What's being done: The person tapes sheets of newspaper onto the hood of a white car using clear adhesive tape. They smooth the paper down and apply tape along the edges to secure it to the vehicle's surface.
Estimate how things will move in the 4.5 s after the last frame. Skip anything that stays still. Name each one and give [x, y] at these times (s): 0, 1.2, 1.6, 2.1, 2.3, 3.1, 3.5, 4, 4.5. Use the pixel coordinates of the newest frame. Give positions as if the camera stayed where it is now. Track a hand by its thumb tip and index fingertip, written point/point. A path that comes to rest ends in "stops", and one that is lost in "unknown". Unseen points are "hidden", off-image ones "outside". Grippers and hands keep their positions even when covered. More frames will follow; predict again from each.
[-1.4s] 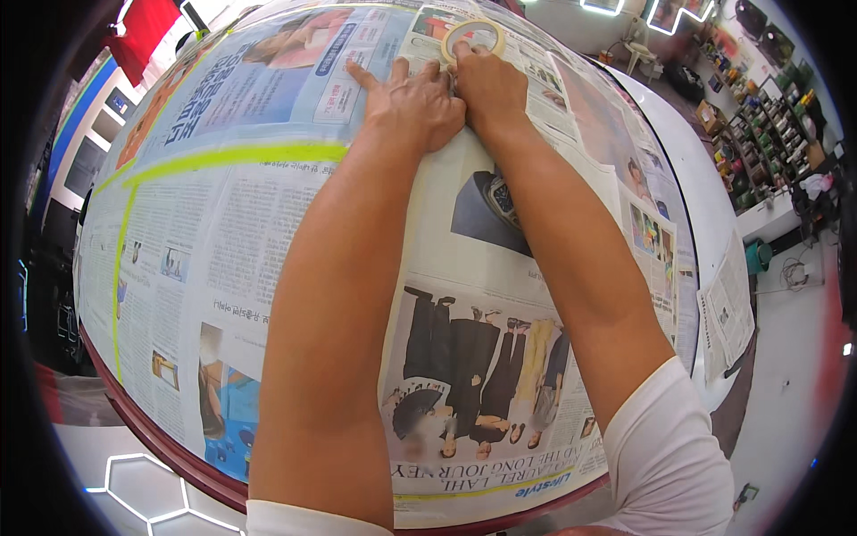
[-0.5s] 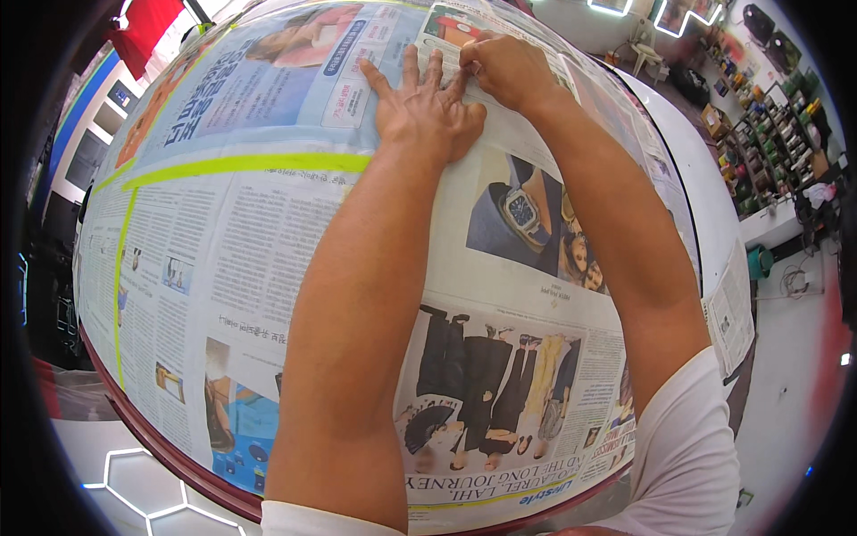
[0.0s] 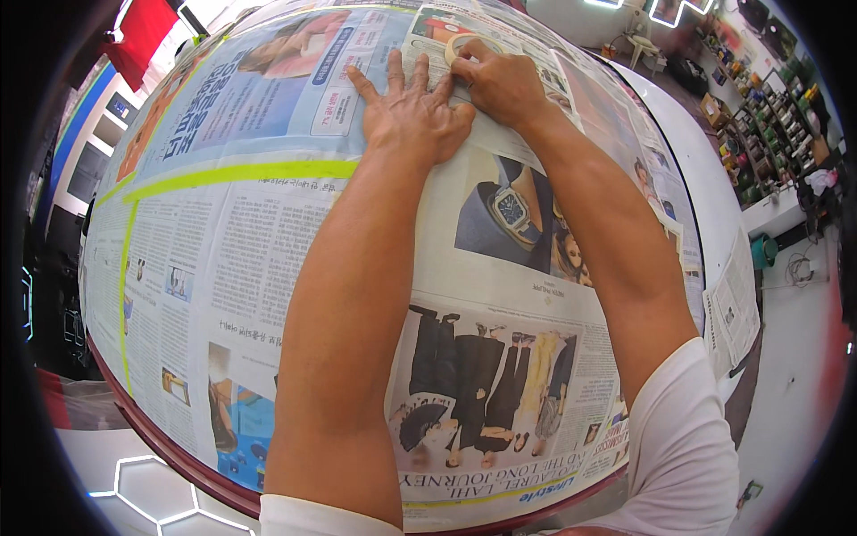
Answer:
roll of cream masking tape: [470, 52] [726, 317] [697, 481] [662, 501] [655, 510] [629, 520] [619, 527] outside outside
left hand: [457, 106]/[443, 67] [468, 107]/[437, 71] [465, 108]/[415, 51] [459, 168]/[413, 116] [469, 121]/[425, 78] [632, 239]/[618, 189] [573, 409]/[586, 356] [604, 358]/[610, 310] [625, 425]/[634, 374]
right hand: [468, 78]/[457, 74] [747, 321]/[749, 309] [715, 484]/[714, 480] [681, 504]/[679, 502] [674, 512]/[672, 510] [646, 525]/[646, 521] [632, 531]/[634, 527] outside outside

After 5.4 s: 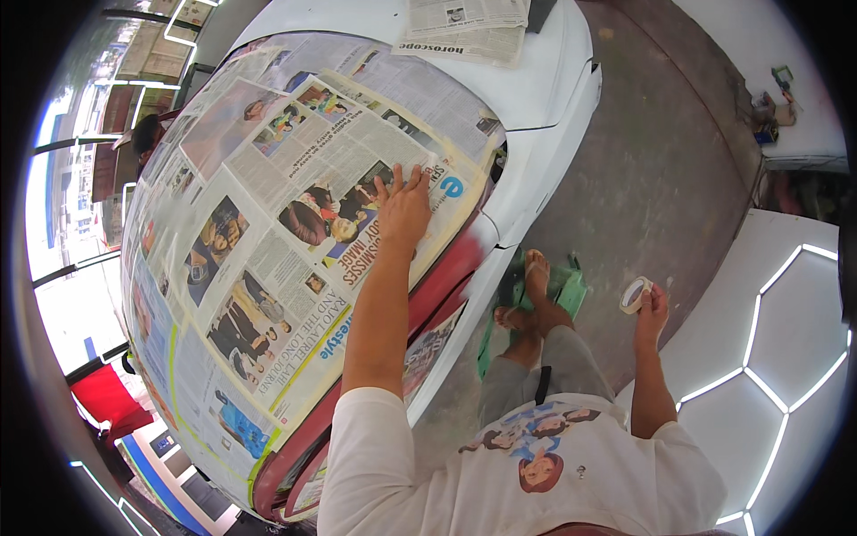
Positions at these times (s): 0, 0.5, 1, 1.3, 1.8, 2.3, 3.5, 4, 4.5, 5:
roll of cream masking tape: [636, 295] [638, 291] [643, 285] [644, 295] [635, 291] [639, 295] [569, 152] [440, 138] [439, 141] [419, 169]
left hand: [426, 194]/[423, 173] [476, 183]/[457, 151] [486, 159]/[468, 131] [434, 216]/[401, 177] [445, 227]/[433, 189] [442, 201]/[410, 172] [427, 194]/[427, 184] [425, 198]/[416, 182] [404, 250]/[400, 237] [408, 244]/[405, 242]
right hand: [647, 292]/[650, 284] [650, 285]/[652, 279] [654, 277]/[655, 270] [656, 290]/[658, 283] [645, 286]/[648, 280] [651, 290]/[653, 284] [550, 169]/[555, 150] [439, 178]/[429, 177] [440, 178]/[435, 176] [429, 206]/[416, 210]

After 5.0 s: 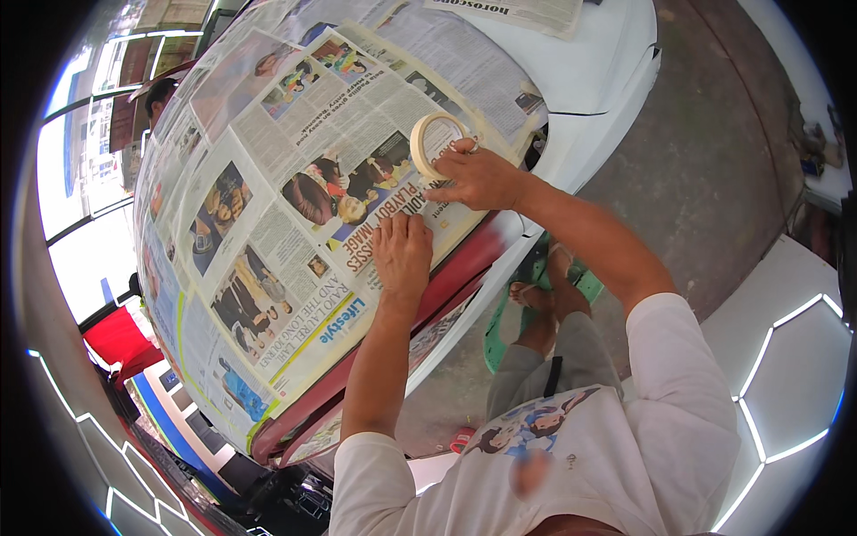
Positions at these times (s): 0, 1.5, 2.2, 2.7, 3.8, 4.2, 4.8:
roll of cream masking tape: [442, 146] [510, 115] [507, 118] [519, 107] [652, 291] [663, 335] [645, 349]
left hand: [421, 228]/[417, 226] [458, 206]/[452, 166] [444, 197]/[442, 161] [439, 207]/[443, 181] unknown
right hand: [448, 189]/[433, 192] [472, 158]/[464, 138] [469, 165]/[464, 144] [486, 148]/[478, 121] [638, 309]/[657, 278] [648, 340]/[676, 315] [642, 366]/[666, 346]

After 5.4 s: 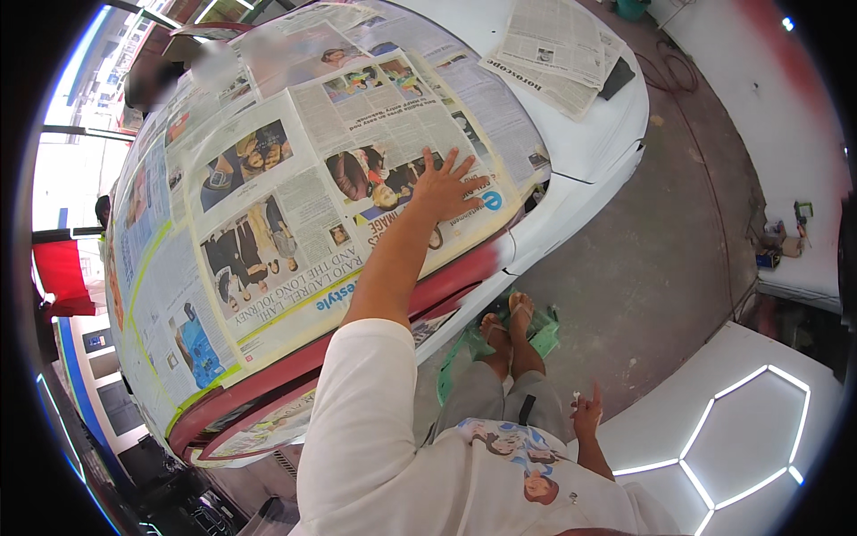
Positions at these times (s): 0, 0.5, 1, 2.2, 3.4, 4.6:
roll of cream masking tape: [577, 406] [593, 350] hidden [619, 350] [581, 280] [519, 242]
left hand: [482, 202]/[485, 178] [485, 203]/[487, 179] outside/[545, 531] [376, 316]/[361, 288] [475, 255]/[473, 224] [499, 219]/[499, 223]
right hand: [581, 399]/[599, 383] [613, 341]/[615, 327] [601, 368]/[601, 354] [618, 339]/[632, 309] [576, 292]/[609, 260] [521, 276]/[529, 222]

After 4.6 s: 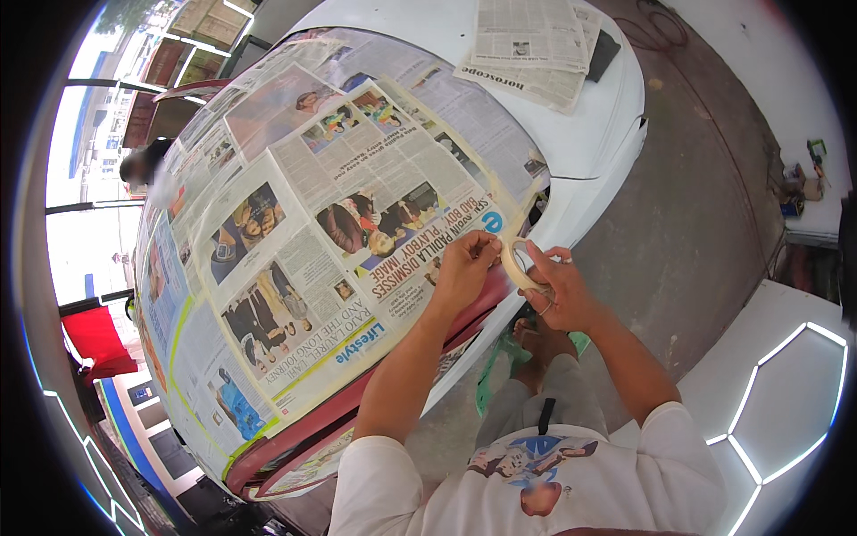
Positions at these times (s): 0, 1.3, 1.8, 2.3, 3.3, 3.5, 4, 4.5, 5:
roll of cream masking tape: [522, 264] [489, 173] [441, 120] [431, 121] [440, 104] [437, 110] [427, 112] stops
left hand: [498, 243]/[500, 245] [403, 115]/[400, 118] [359, 87]/[358, 90] [357, 84]/[356, 89] [353, 80]/[348, 85] [353, 81]/[349, 85] [349, 74]/[343, 78] stops
right hand: [530, 299]/[528, 244] [496, 198]/[488, 159] [447, 137]/[439, 109] [435, 131]/[432, 106] [446, 118]/[444, 90] [442, 125]/[440, 96] [437, 130]/[430, 105] [441, 129]/[430, 109] [441, 130]/[428, 116]

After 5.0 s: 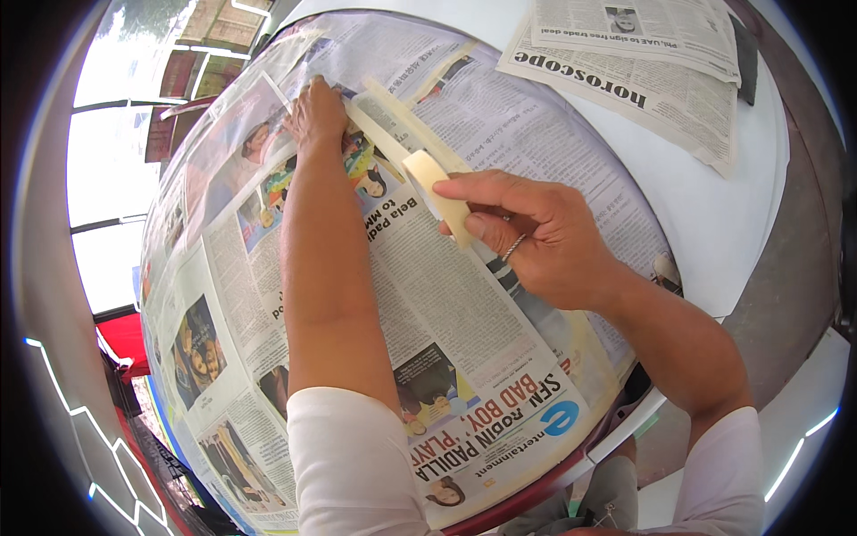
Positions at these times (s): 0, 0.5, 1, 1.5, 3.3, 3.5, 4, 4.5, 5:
roll of cream masking tape: [441, 197] [439, 197] [463, 225] [516, 320] [580, 357] [576, 352] [588, 345] [599, 338] [595, 326]
left hand: [332, 92]/[320, 90] [338, 122]/[340, 93] [364, 134]/[353, 106] [368, 130]/[356, 104] [393, 146]/[355, 103] [393, 146]/[353, 103] [393, 139]/[342, 102] [486, 291]/[469, 210] [523, 354]/[505, 272]
right hand: [469, 227]/[434, 195] [462, 222]/[427, 189] [476, 224]/[452, 177] [512, 335]/[492, 255] [569, 363]/[551, 314] [568, 359]/[552, 316] [556, 340]/[540, 318] [552, 329]/[534, 313] [565, 307]/[560, 321]

